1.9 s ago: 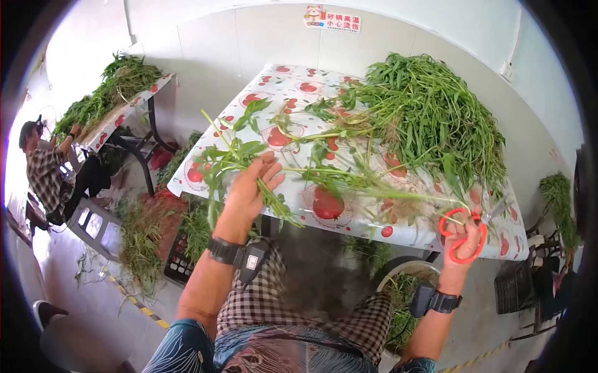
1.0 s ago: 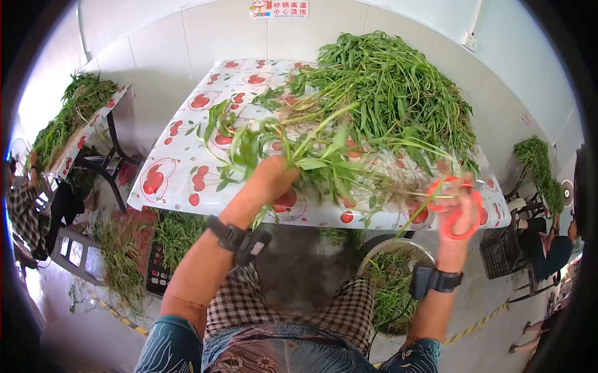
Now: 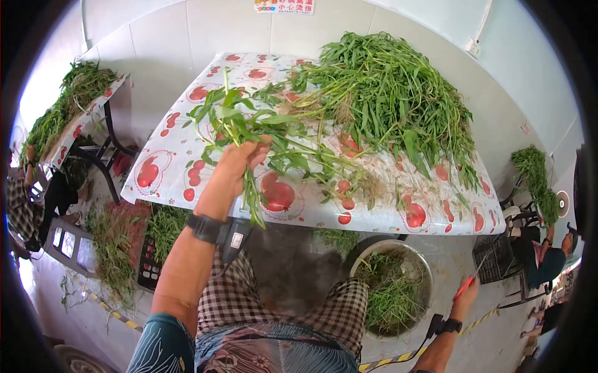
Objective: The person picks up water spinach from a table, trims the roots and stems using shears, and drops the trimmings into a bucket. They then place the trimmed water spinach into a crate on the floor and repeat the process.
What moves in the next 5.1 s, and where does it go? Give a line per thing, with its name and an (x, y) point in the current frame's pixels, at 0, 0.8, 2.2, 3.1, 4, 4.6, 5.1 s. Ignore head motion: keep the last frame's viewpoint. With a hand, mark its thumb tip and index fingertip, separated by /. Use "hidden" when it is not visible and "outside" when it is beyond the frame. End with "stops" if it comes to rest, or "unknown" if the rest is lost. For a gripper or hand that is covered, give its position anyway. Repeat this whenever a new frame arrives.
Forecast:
red-handled shears: (469, 282) (379, 149) (368, 242) (375, 223) (347, 200) (333, 199) (334, 204)
bunch of water spinach: (238, 129) (214, 140) (229, 143) (227, 143) (217, 156) (209, 160) (232, 166)
left hand: (255, 139)/(266, 139) (227, 140)/(241, 136) (235, 146)/(241, 138) (235, 146)/(243, 141) (242, 158)/(249, 157) (236, 162)/(240, 157) (277, 184)/(279, 180)
right hand: (467, 279)/(471, 277) (365, 144)/(376, 124) (378, 235)/(351, 240) (378, 216)/(358, 220) (351, 199)/(353, 176) (336, 200)/(332, 183) (319, 198)/(327, 173)

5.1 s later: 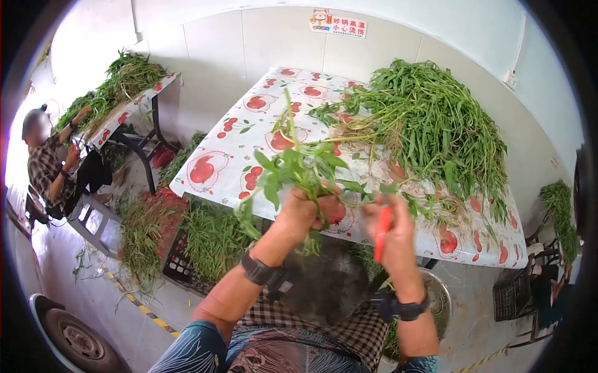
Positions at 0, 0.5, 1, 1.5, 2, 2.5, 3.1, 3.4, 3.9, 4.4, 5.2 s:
red-handled shears: (384, 222) (372, 221) (405, 241) (442, 235) (353, 259) (350, 253) (376, 227) (330, 209) (434, 185) (445, 194) (470, 182)
bunch of water spinach: (297, 177) (272, 182) (269, 175) (268, 134) (253, 190) (255, 192) (226, 197) (244, 192) (252, 191) (327, 213) (298, 197)
left hand: (337, 199)/(338, 196) (298, 180)/(303, 182) (289, 166)/(296, 167) (285, 124)/(290, 124) (277, 203)/(278, 196) (275, 214)/(281, 207) (246, 184)/(254, 190) (266, 196)/(269, 204) (277, 197)/(284, 200) (353, 241)/(364, 230) (315, 207)/(312, 223)
right hand: (372, 216)/(381, 194) (357, 225)/(363, 208) (414, 233)/(386, 231) (447, 229)/(421, 213) (352, 253)/(337, 254) (342, 248)/(331, 248) (377, 232)/(378, 218) (345, 213)/(337, 198) (424, 169)/(437, 150) (416, 199)/(431, 176) (458, 179)/(464, 163)

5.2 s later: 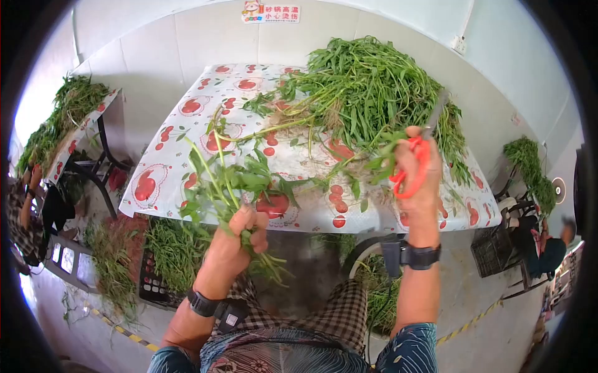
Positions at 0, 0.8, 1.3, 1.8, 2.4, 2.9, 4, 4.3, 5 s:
red-handled shears: (419, 149) (377, 181) (401, 248) (366, 255) (382, 240) (428, 226) (446, 211) (471, 251) (470, 257)
bunch of water spinach: (229, 198) (301, 187) (280, 182) (283, 183) (279, 185) (261, 182) (263, 183) (267, 182) (270, 190)
spinach stem with root end: hidden hidden (363, 206) (361, 204) (371, 195) (386, 196) (409, 199) (441, 232) hidden
left hand: (247, 205)/(250, 222) (331, 198)/(337, 195) (322, 186)/(324, 190) (318, 187)/(318, 182) (314, 193)/(316, 190) (282, 188)/(290, 193) (284, 189)/(287, 193) (283, 188)/(292, 198) (283, 189)/(290, 193)
right hand: (404, 148)/(409, 131) (355, 194)/(359, 171) (423, 248)/(379, 237) (374, 251)/(350, 247) (385, 232)/(370, 232) (419, 222)/(429, 212) (440, 204)/(446, 195) (462, 246)/(471, 241) (463, 249)/(471, 244)

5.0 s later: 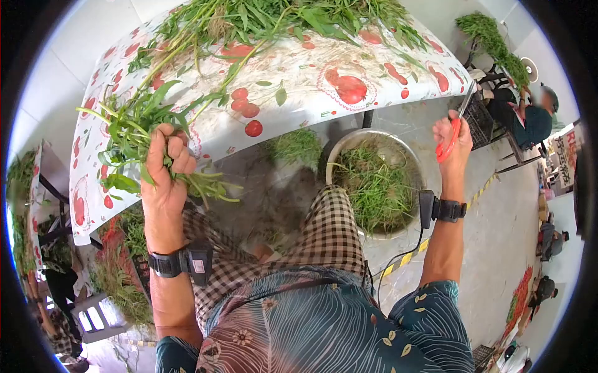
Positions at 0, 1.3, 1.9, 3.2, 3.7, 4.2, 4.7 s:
red-handled shears: (455, 129) (254, 181) (257, 119) hidden (161, 25) (314, 140) (246, 171)
bunch of water spinach: (145, 140) (117, 167) (73, 173) (95, 150) (97, 159) (99, 171) (107, 159)
thin leafy spinach stalk: (224, 86) (224, 86) (224, 86) outside (172, 95) (182, 127) (196, 119)
left hand: (157, 130)/(170, 129) (149, 163)/(165, 160) (86, 165)/(92, 164) (117, 135)/(125, 128) (118, 149)/(123, 141) (115, 182)/(116, 174) (123, 160)/(126, 146)
right hand: (442, 120)/(450, 113) (233, 191)/(231, 168) (248, 122)/(238, 95) unknown

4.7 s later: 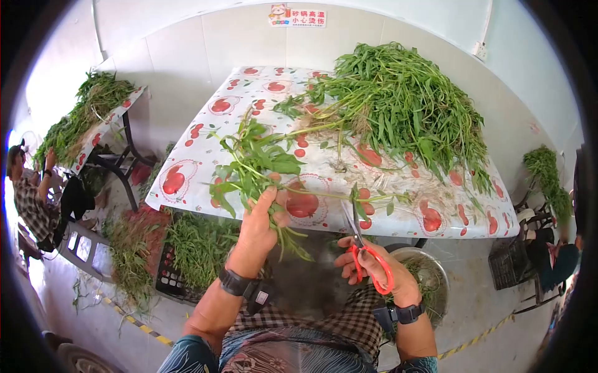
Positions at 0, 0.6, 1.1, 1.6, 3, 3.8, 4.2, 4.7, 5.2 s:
red-handled shears: (363, 250) (327, 238) (330, 237) (329, 236) (334, 237) (355, 244) (346, 189) (326, 208) (359, 225)
bunch of water spinach: (257, 177) (259, 181) (258, 184) (243, 182) (246, 186) (245, 191) (259, 186) (285, 195) (292, 192)
thin leafy spinach stalk: (341, 198) (325, 180) (329, 195) (321, 187) (336, 194) (359, 190) (385, 183) (377, 203) (364, 202)
left hand: (274, 190)/(275, 179) (277, 197)/(280, 192) (276, 207)/(280, 201) (261, 204)/(265, 195) (269, 208)/(272, 204) (261, 199)/(267, 199) (276, 203)/(280, 205) (316, 217)/(316, 202) (322, 211)/(318, 202)
right hand: (365, 250)/(344, 246) (324, 234)/(311, 239) (328, 231)/(314, 237) (329, 231)/(316, 239) (329, 233)/(319, 240) (346, 233)/(338, 233) (353, 193)/(350, 179) (331, 213)/(328, 193) (344, 220)/(350, 195)

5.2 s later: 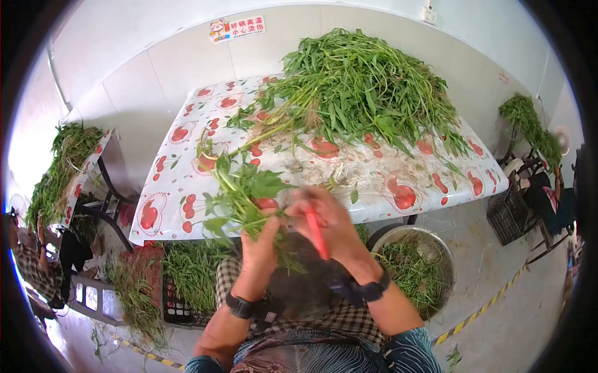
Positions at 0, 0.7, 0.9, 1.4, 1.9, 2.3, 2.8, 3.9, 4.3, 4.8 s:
red-handled shears: (312, 222) (384, 230) (398, 236) (417, 228) (351, 211) (341, 188) (341, 185) (342, 182) (338, 182) (342, 178)
bunch of water spinach: (248, 203) (278, 202) (296, 203) (252, 194) (138, 245) (159, 326) (162, 282) (192, 272) stops
thin leafy spinach stalk: (313, 198) (350, 217) (361, 220) hidden hidden hidden hidden hidden hidden hidden
left hand: (278, 215)/(274, 207) (308, 225)/(308, 220) (326, 224)/(325, 217) (277, 216)/(281, 206) (151, 262)/(155, 262) (174, 330)/(177, 332) (169, 294)/(171, 295) (187, 288)/(189, 286) (158, 251)/(164, 251) (287, 202)/(284, 183)
right hand: (294, 220)/(298, 194) (385, 225)/(368, 222) (396, 232)/(383, 231) (417, 221)/(405, 215) (347, 202)/(333, 195) (335, 176)/(323, 170) (335, 173)/(325, 169) (337, 170)/(330, 164) (330, 171)/(323, 166) (331, 174)/(327, 169)

